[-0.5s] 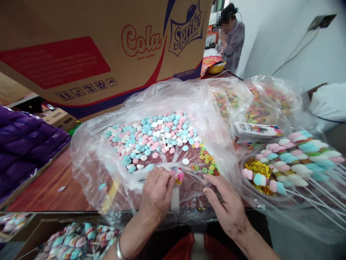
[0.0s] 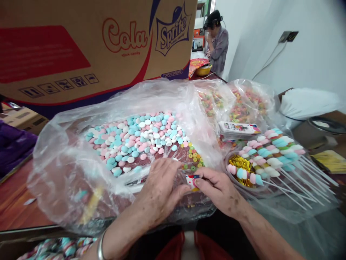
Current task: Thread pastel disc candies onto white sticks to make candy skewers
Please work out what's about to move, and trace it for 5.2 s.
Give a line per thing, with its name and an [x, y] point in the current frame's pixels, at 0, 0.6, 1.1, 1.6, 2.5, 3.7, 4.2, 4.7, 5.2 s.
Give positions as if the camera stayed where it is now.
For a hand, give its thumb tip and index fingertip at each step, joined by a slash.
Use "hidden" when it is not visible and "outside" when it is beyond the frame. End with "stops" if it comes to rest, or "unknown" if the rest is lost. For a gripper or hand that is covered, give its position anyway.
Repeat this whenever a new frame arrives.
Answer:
printed clear candy wrapper: [183, 179] [192, 179] [193, 178] [197, 181] [192, 181] [194, 188] [194, 202] [194, 206] [193, 210]
pastel candy skewer: [246, 176] [246, 176] [246, 176] [254, 172] [226, 175] [216, 183] [206, 192] [202, 194] [201, 198]
left hand: [185, 183]/[182, 168] [194, 181]/[187, 193] [190, 181]/[192, 187] [192, 180]/[194, 187] [189, 178]/[190, 187] [197, 188]/[194, 195] [211, 206]/[209, 202] [210, 210]/[207, 203] [218, 218]/[211, 198]
right hand: [197, 180]/[197, 188] [202, 179]/[203, 186] [245, 172]/[237, 168] [287, 182]/[279, 183] [269, 178]/[257, 177] [251, 175]/[250, 182] [235, 173]/[235, 179] [226, 178]/[234, 185] [225, 181]/[235, 190]

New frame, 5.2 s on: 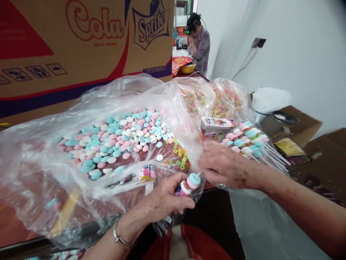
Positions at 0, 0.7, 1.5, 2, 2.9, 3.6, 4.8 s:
printed clear candy wrapper: [175, 202] [174, 206] [173, 203] [174, 195] [167, 210] [191, 193] [177, 198]
pastel candy skewer: [184, 190] [180, 197] [174, 200] [174, 195] [168, 207] [191, 193] [178, 195]
left hand: [198, 205]/[193, 189] [193, 216]/[187, 200] [183, 169]/[187, 187] [180, 164]/[179, 175] [185, 187]/[186, 201] [196, 194]/[196, 199] [190, 177]/[185, 187]
right hand: [204, 171]/[212, 178] [200, 175]/[208, 183] [190, 165]/[179, 153] [178, 175]/[180, 173] [187, 176]/[183, 183] [195, 193]/[199, 195] [226, 157]/[223, 161]

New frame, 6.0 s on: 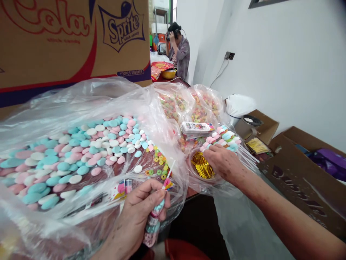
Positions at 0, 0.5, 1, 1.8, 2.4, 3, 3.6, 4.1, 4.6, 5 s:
printed clear candy wrapper: [155, 217] [162, 221] [159, 219] [158, 226] [149, 221] [138, 216] [65, 195] hidden hidden hidden
pastel candy skewer: [156, 214] [163, 218] [159, 217] [159, 223] [149, 220] [138, 216] [65, 195] hidden hidden hidden
gold twist tie: [203, 154] [175, 183] [165, 183] [166, 186] [162, 174] [134, 182] hidden hidden hidden hidden
left hand: [167, 189]/[165, 201] [176, 187]/[172, 196] [169, 186]/[165, 191] [176, 190]/[171, 194] [167, 192]/[170, 187] [31, 196]/[112, 197] [82, 219]/[83, 213] unknown
right hand: [208, 157]/[208, 162] [180, 184]/[176, 190] [175, 186]/[175, 197] [175, 196]/[172, 195] [169, 185]/[167, 188] [144, 181]/[139, 192] [105, 244]/outside [156, 201]/[155, 198] [154, 202]/[149, 203] [153, 202]/[147, 207]

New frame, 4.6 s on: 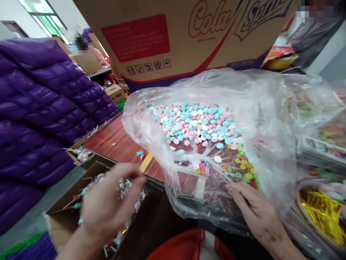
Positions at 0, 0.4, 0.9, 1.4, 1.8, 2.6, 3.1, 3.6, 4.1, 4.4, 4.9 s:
printed clear candy wrapper: [194, 167] [196, 166] [194, 166] [211, 170] [226, 174] [235, 179] [236, 182] [238, 182] [236, 181] [237, 182] [235, 180]
right hand: [234, 192]/[226, 188] [234, 191]/[224, 190] [232, 192]/[223, 191] [228, 182]/[225, 176] [241, 180]/[237, 183] [253, 179]/[260, 192] [253, 181]/[249, 184] [262, 177]/[265, 194] [257, 184]/[258, 191] [257, 178]/[258, 191] [258, 197]/[267, 192]

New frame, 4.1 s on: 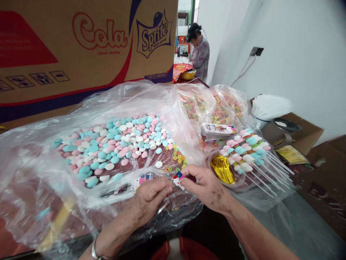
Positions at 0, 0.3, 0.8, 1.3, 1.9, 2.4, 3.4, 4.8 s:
printed clear candy wrapper: [173, 184] [173, 186] [172, 184] [169, 183] [170, 187] [167, 188] [170, 195] [165, 225]
pastel candy skewer: hidden hidden hidden [235, 156] [214, 166] [201, 177] [203, 183] [197, 199]
left hand: [171, 187]/[173, 195] [171, 187]/[169, 190] [168, 183]/[172, 186] [167, 185]/[169, 188] [169, 186]/[167, 196] [168, 187]/[166, 198] [171, 192]/[166, 202] [182, 216]/[178, 218]
right hand: [182, 180]/[184, 186] [181, 175]/[186, 185] [182, 192]/[188, 183] [264, 168]/[261, 168] [254, 179]/[244, 172] [240, 183]/[229, 177] [242, 183]/[231, 180] [225, 180]/[228, 188]

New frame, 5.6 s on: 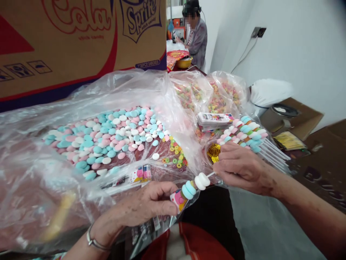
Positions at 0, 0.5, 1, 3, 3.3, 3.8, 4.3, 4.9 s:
printed clear candy wrapper: [161, 215] [173, 218] [169, 220] [149, 207] [151, 225] [151, 210] [153, 213] [160, 210]
pastel candy skewer: [189, 190] [188, 200] [186, 206] [175, 196] [175, 211] [177, 199] [174, 201] [175, 202]
left hand: [182, 211]/[178, 210] [195, 217]/[192, 206] [193, 236]/[183, 219] [169, 232]/[166, 211] outside/[158, 232] [174, 231]/[168, 210] [178, 241]/[175, 215] [183, 228]/[183, 203]
right hand: [217, 169]/[222, 179] [214, 178]/[220, 190] [211, 181]/[223, 192] [210, 188]/[199, 186] [206, 190]/[213, 203] [209, 192]/[216, 204] [206, 187]/[213, 198] [202, 193]/[210, 205]

